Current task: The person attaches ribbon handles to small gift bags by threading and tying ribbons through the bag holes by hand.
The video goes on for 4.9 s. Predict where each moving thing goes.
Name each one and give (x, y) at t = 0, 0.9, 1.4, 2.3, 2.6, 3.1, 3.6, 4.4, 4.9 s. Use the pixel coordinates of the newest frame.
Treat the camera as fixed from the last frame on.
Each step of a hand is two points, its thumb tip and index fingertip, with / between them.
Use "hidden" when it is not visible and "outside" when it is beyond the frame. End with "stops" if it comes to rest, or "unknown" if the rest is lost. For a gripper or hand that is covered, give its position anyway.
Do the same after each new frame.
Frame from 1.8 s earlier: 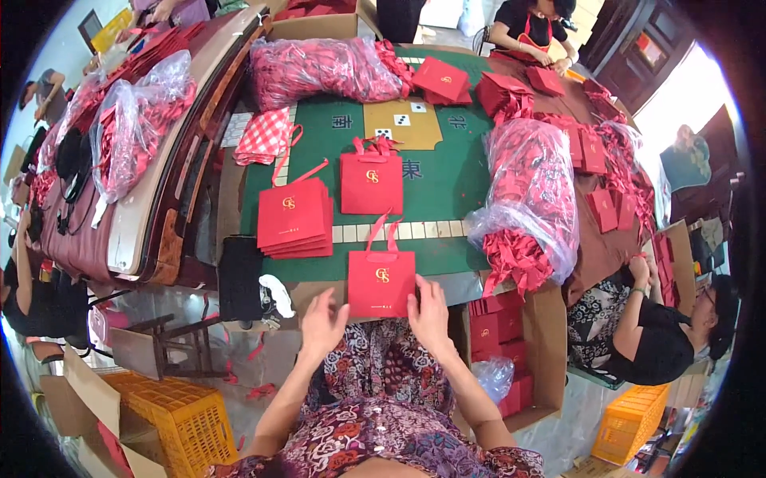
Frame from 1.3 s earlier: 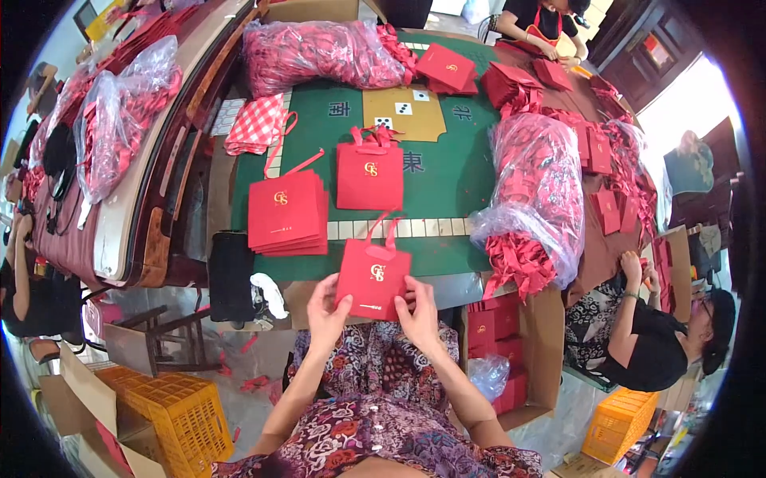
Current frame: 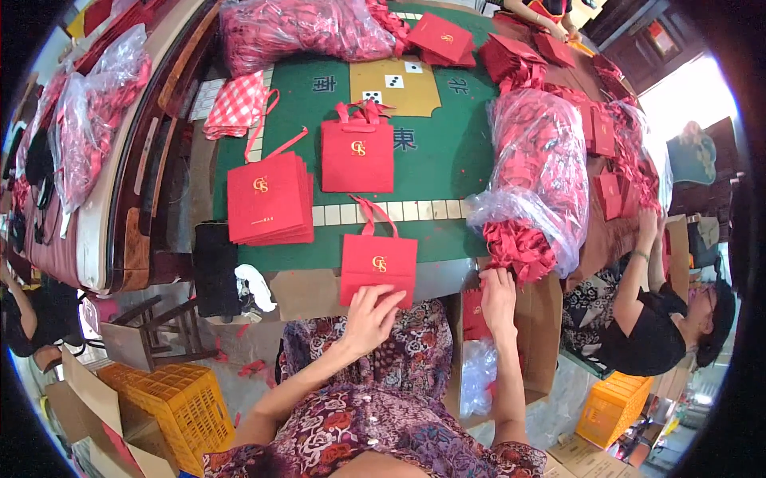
red gift bag with gold logo: (378, 271) (376, 268) (376, 268) (380, 278) (381, 281) (380, 286) (387, 286) (389, 287) (381, 273)
red ribbon: hidden (455, 266) (388, 281) (396, 253) (394, 257) (394, 260) (415, 279) (418, 285) (410, 261)
left hand: (394, 311)/(403, 292) (397, 280)/(408, 293) (380, 270)/(386, 272) (384, 261)/(386, 242) (383, 260)/(387, 251) (385, 261)/(389, 253) (404, 273)/(403, 265) (408, 277)/(407, 270) (391, 248)/(385, 240)
right hand: (488, 284)/(485, 277) (416, 287)/(423, 284) (392, 300)/(399, 289) (401, 255)/(404, 254) (401, 256)/(406, 254) (400, 258)/(406, 253) (412, 256)/(412, 256) (413, 233)/(413, 236) (421, 278)/(430, 278)

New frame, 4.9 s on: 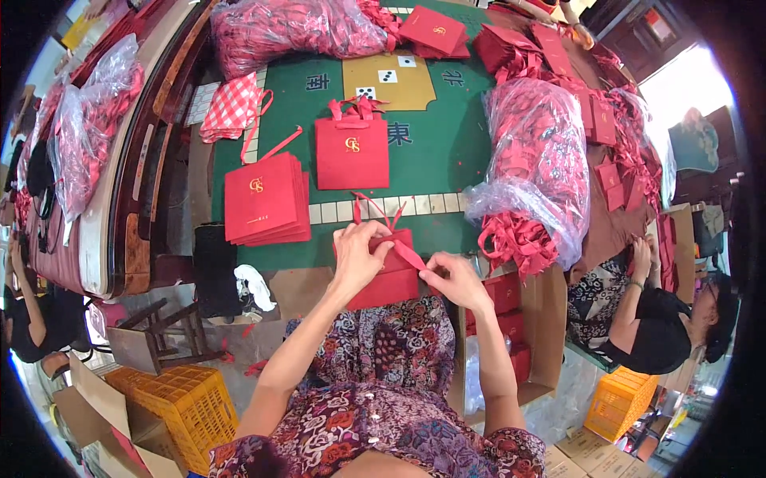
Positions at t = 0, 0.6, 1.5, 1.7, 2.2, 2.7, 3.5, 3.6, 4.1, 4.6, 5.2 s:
red ribbon: (410, 257) (406, 248) (397, 256) (403, 262) (395, 241) (417, 251) (398, 286) (398, 288) (402, 304) (395, 299) (395, 287)
left hand: (391, 244)/(385, 237) (427, 298)/(414, 266) (398, 272)/(408, 265) (395, 275)/(410, 281) (360, 258)/(355, 234) (363, 251)/(364, 242) (377, 259)/(369, 254) (378, 260)/(371, 255) (379, 264)/(377, 262) (377, 260)/(371, 257) (375, 239)/(363, 233)
right hand: (422, 274)/(431, 274) (406, 252)/(414, 246) (408, 312)/(397, 298) (419, 298)/(410, 287) (377, 256)/(383, 252) (375, 255)/(384, 255) (385, 245)/(387, 242) (384, 248)/(387, 247) (379, 253)/(378, 257) (374, 243)/(374, 246) (414, 222)/(422, 227)

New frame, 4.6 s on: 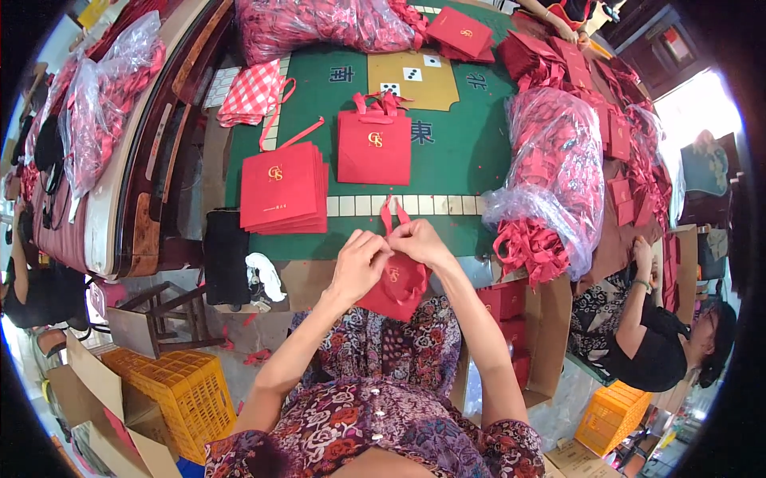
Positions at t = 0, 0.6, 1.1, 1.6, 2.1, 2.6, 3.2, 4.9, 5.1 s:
red gift bag with gold logo: (393, 282) (398, 282) (396, 282) (404, 267) (401, 282) (390, 228) (376, 147) (378, 156) (378, 156)
red gift bag with gold logo: (278, 184) (278, 184) (278, 184) (278, 184) (278, 184) (278, 184) (281, 184) (384, 256) (384, 256)
red ribbon: (407, 298) (409, 284) (410, 284) (417, 275) (435, 207) (387, 125) stops
left hand: (392, 257)/(386, 253) (391, 236)/(380, 229) (403, 239)/(396, 234) (394, 256)/(379, 227) (394, 290)/(385, 257) (382, 234)/(366, 208) (315, 218)/(301, 185) (398, 278)/(401, 278) (402, 268)/(406, 271)
right hand: (388, 240)/(388, 243) (430, 222)/(437, 227) (410, 233)/(408, 229) (429, 222)/(422, 222) (438, 196)/(434, 198) (429, 233)/(426, 222) (410, 154)/(417, 145) (418, 284)/(434, 274) (410, 280)/(420, 270)

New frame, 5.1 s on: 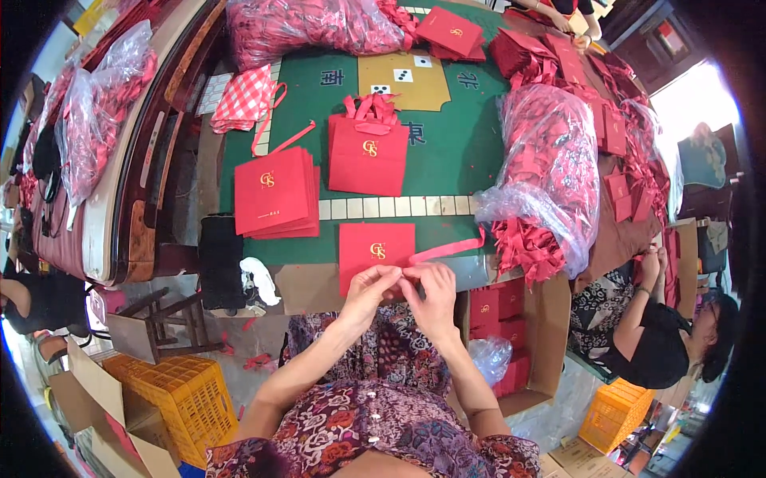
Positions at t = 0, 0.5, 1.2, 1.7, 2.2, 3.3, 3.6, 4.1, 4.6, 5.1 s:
red gift bag with gold logo: (377, 258) (381, 267) (385, 269) (387, 273) (385, 285) (381, 276) (378, 276) (381, 272) (381, 272) (380, 281)
red ribbon: (440, 251) (459, 250) (460, 251) (460, 255) (430, 283) (425, 267) (434, 259) (410, 261) (405, 250) (410, 250)
left hand: (394, 270)/(399, 273) (387, 247)/(383, 224) (389, 248)/(390, 239) (387, 252)/(391, 243) (403, 267)/(402, 259) (389, 249)/(381, 242) (389, 249)/(382, 242) (391, 273)/(402, 277) (387, 284)/(392, 274) (361, 263)/(360, 242)
right hand: (403, 281)/(412, 272) (403, 246)/(410, 244) (402, 248)/(410, 249) (398, 250)/(408, 250) (412, 250)/(412, 249) (445, 261)/(433, 269) (483, 253)/(466, 252) (401, 297)/(402, 291) (390, 278)/(392, 268) (379, 262)/(384, 258)

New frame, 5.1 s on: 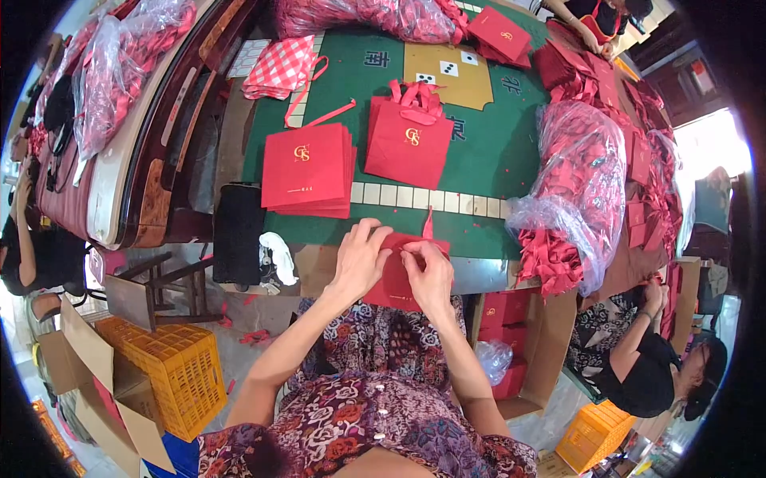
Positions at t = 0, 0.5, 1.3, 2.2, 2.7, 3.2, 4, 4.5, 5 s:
red gift bag with gold logo: (402, 272) (403, 278) (416, 280) (408, 278) (404, 275) (406, 273) (407, 273) (380, 247) (392, 252)
red ribbon: (438, 245) (442, 251) (447, 250) (433, 286) (426, 278) (433, 284) (476, 216) (447, 205) (447, 209)
left hand: (386, 251)/(388, 230) (392, 252)/(395, 246) (396, 257)/(394, 249) (401, 252)/(398, 245) (404, 225)/(394, 219) (418, 229)/(415, 229) (397, 286)/(392, 250) (364, 257)/(360, 227) (394, 296)/(415, 270)
right hand: (405, 253)/(410, 250) (401, 255)/(407, 255) (411, 257)/(413, 251) (419, 215)/(419, 218) (429, 221)/(440, 225) (428, 229)/(423, 225) (469, 203)/(464, 203) (493, 240)/(495, 231) (512, 257)/(517, 256)

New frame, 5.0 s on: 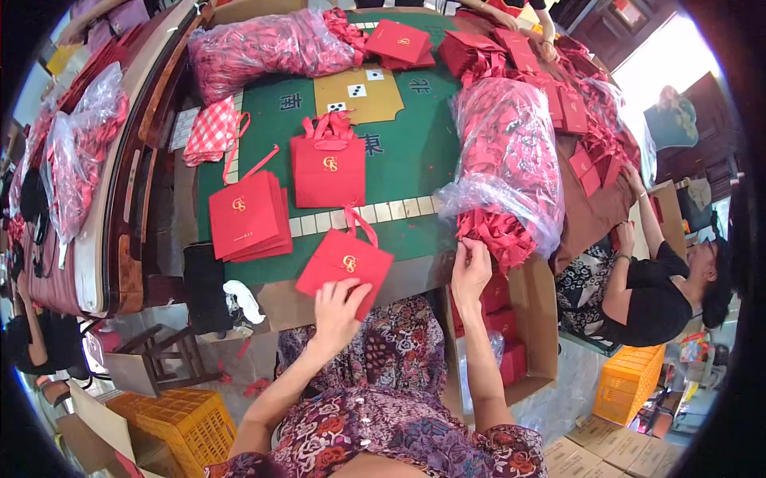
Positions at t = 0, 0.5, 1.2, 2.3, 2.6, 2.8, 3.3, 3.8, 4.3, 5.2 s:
red gift bag with gold logo: (345, 272) (351, 262) (350, 262) (355, 275) (354, 277) (352, 280) (350, 288) (342, 290) (338, 290) (336, 301)
red ribbon: (358, 219) (334, 202) stops
red ribbon: hidden (411, 239) (413, 248) (418, 239) (421, 240) (422, 241) (400, 285) (383, 268) (386, 255) (375, 257)
left hand: (358, 312)/(368, 283) (377, 289)/(385, 272) (379, 287)/(381, 285) (359, 254)/(362, 245) (359, 262)/(364, 252) (356, 264)/(362, 256) (366, 271)/(364, 265) (358, 276)/(351, 267) (342, 263)/(335, 255) (338, 274)/(329, 266)
right hand: (461, 246)/(465, 244) (391, 291)/(392, 285) (391, 283)/(393, 273) (372, 252)/(378, 253) (374, 258)/(378, 256) (370, 258)/(379, 255) (373, 260)/(376, 261) (368, 232)/(370, 234) (384, 262)/(372, 256) (404, 239)/(394, 231)

